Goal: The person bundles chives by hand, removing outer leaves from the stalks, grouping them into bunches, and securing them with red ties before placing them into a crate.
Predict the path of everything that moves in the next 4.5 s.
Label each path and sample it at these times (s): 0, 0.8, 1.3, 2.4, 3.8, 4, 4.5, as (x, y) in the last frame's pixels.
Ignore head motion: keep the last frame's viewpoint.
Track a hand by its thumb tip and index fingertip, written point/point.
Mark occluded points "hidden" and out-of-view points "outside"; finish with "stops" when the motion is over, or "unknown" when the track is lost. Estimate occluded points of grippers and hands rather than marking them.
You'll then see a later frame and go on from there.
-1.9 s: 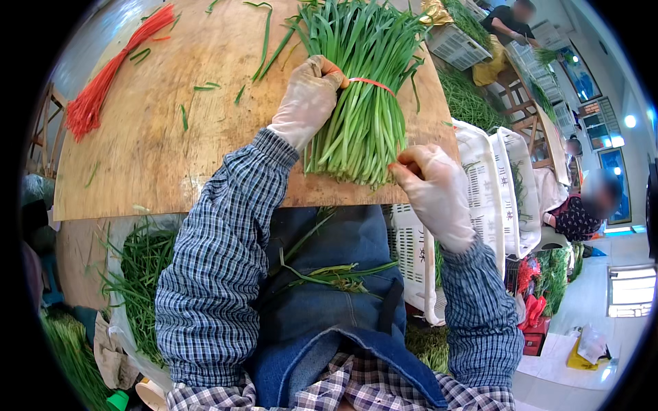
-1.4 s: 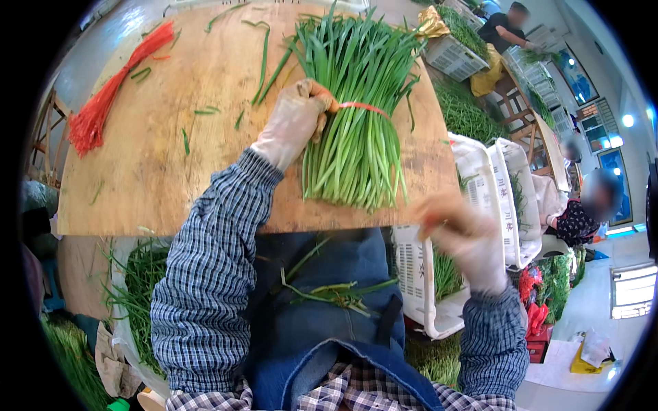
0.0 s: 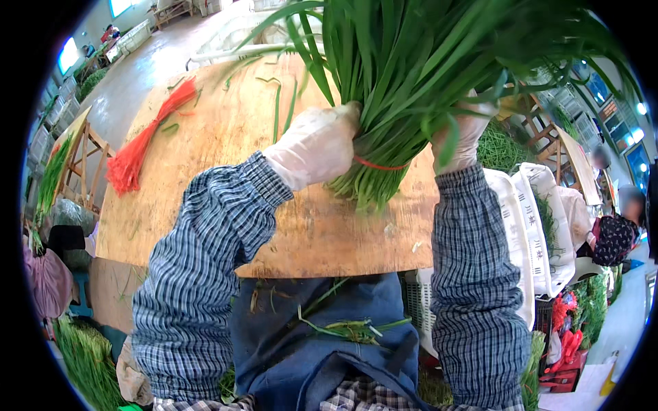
chive bundle tied with a red band: (401, 92) (392, 74) (292, 156) (268, 157) (313, 181) (302, 185) (303, 202)
left hand: (340, 133)/(343, 118) (344, 119)/(349, 110) (345, 195)/(348, 198) (333, 212)/(328, 204) (337, 234)/(336, 245) (327, 240)/(326, 250) (334, 250)/(330, 266)
right hand: (480, 56)/(478, 44) (388, 0)/(385, 4) (355, 155)/(365, 105) (343, 203)/(353, 156) (362, 200)/(374, 157) (353, 213)/(361, 154) (351, 215)/(358, 181)

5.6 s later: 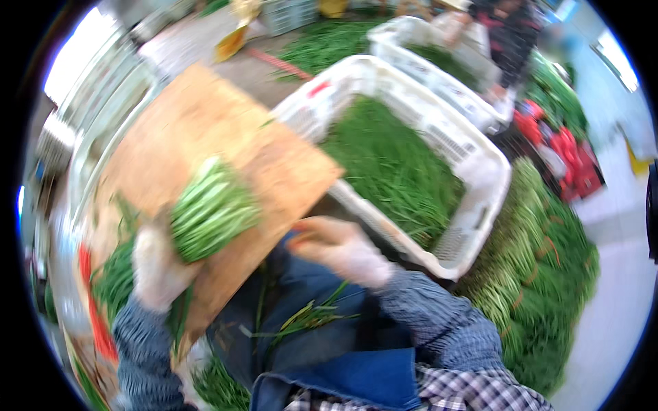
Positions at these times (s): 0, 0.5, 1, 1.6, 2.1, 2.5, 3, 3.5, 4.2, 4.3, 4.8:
chive bundle tied with a red band: (175, 241) (252, 200) (443, 172) (557, 246) (571, 301) (554, 308) hidden hidden hidden hidden hidden
single red tie strip: hidden hidden hidden hidden hidden hidden hidden hidden (112, 347) (110, 342) (193, 267)
left hand: (190, 259)/(159, 203) (287, 203)/(257, 92) (461, 191)/(424, 87) (498, 281)/(529, 213) (411, 209)/(409, 181) (408, 211)/(391, 180) (280, 291)/(278, 264) (133, 366)/(133, 364) (122, 355)/(123, 357) (130, 363)/(132, 365) (194, 325)/(184, 319)
right hand: (294, 250)/(289, 228) (352, 278)/(222, 156) (434, 216)/(434, 167) (545, 262)/(549, 254) (583, 317)/(581, 321) (553, 324)/(553, 332) (523, 233)/(521, 227) (271, 295)/(268, 283) (262, 294)/(262, 284) (262, 295)/(262, 285) (177, 261)/(178, 254)

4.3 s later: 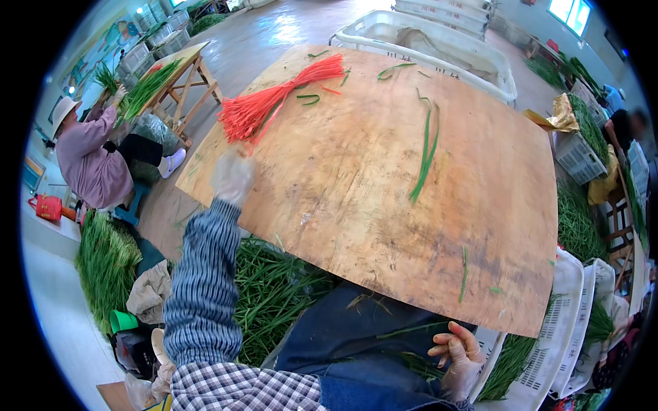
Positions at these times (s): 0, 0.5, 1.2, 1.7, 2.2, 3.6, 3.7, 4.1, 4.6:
single red tie strip: (265, 127) (468, 274) (510, 236) (503, 237) (513, 237) (539, 245) stops
long stray chive leaves: (427, 152) (427, 152) (400, 159) hidden hidden hidden hidden hidden hidden
left hand: (247, 160)/(243, 161) (418, 297)/(425, 288) (351, 199)/(342, 196) (292, 270)/(292, 264) (471, 217)/(477, 205) (473, 361)/(489, 361) stops
right hand: (455, 337)/(451, 327) (483, 266)/(474, 252) (518, 236)/(510, 234) (509, 239)/(504, 232) (521, 247)/(523, 246) (472, 384)/(478, 390) (465, 383)/(474, 389) (469, 379)/(477, 384) (463, 379)/(475, 385)

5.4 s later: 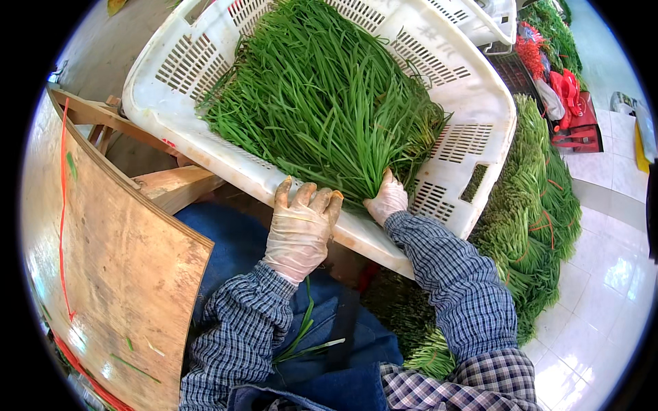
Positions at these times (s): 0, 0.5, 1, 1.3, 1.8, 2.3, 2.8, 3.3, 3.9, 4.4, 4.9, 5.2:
bunch of loose chives: (355, 139) (351, 142) (346, 149) (355, 142) (359, 124) (365, 134) (354, 135) (362, 130) (356, 94) (348, 87) (302, 120) (296, 118)
left hand: (321, 227)/(335, 195) (320, 224)/(336, 194) (322, 226)/(337, 195) (320, 225)/(337, 194) (319, 223)/(337, 193) (321, 228)/(339, 195) (320, 227)/(338, 195) (321, 225)/(337, 195) (324, 225)/(339, 194) (368, 169)/(346, 161) (337, 149)/(331, 149) (337, 147)/(330, 149)
right hand: (369, 198)/(390, 168) (363, 209)/(386, 168) (363, 213)/(382, 175) (373, 197)/(387, 168) (389, 161)/(394, 150) (380, 184)/(392, 161) (370, 195)/(382, 170) (387, 177)/(390, 170) (397, 139)/(411, 125) (383, 134)/(395, 130) (404, 163)/(411, 140) (416, 151)/(418, 161)

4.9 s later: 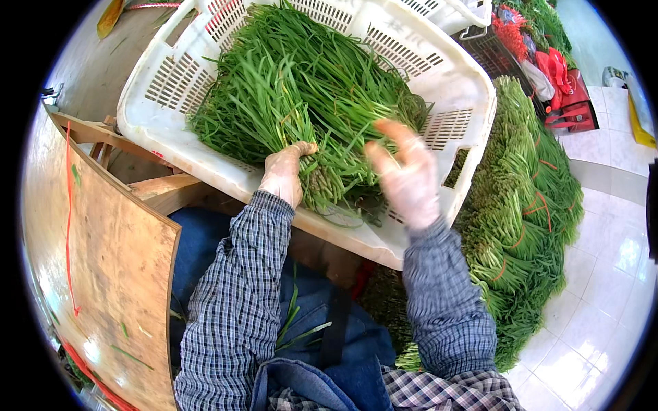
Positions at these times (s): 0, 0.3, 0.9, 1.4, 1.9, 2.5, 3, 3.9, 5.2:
bunch of loose chives: (278, 121) (272, 120) (283, 113) (282, 112) (275, 112) (267, 114) (273, 109) (245, 135) outside
left hand: (313, 146)/(310, 146) (312, 144)/(308, 146) (316, 141)/(312, 146) (303, 144)/(306, 146) (300, 148)/(302, 147) (287, 150)/(292, 148) (292, 144)/(297, 142) (256, 240)/(293, 216) outside
right hand: (373, 151)/(381, 128) (392, 140)/(398, 151) (322, 168)/(323, 170) (309, 182)/(311, 186) (361, 141)/(383, 105) (360, 156)/(378, 137) (302, 150)/(308, 147) (331, 173)/(344, 140) outside/(173, 405)

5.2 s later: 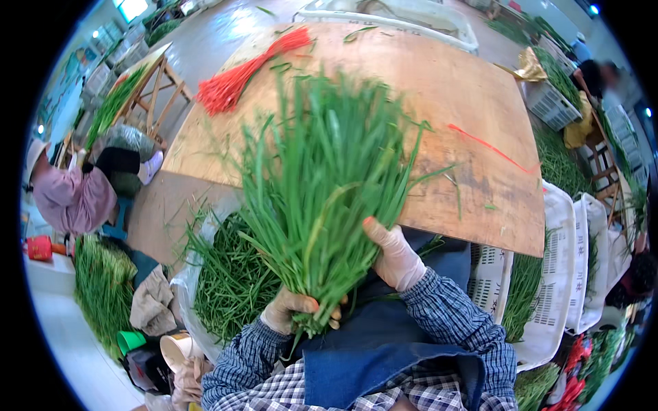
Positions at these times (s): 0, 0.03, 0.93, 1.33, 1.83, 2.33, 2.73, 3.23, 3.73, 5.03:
bunch of loose chives: (324, 200) (322, 203) (310, 123) (323, 17) outside (372, 2) (395, 8) (390, 57) (393, 76) (416, 61)
left hand: (315, 305)/(336, 278) (315, 309)/(332, 276) (324, 177)/(316, 132) (338, 51)/(334, 20) (369, 30)/outside (387, 19)/outside (386, 36)/outside (236, 163)/(229, 140) (284, 200)/(280, 186) (342, 130)/(338, 134)
right hand: (370, 221)/(350, 207) (366, 221)/(349, 208) (312, 136)/(321, 112) (334, 34)/(345, 16) (346, 11)/outside outside outside outside outside outside

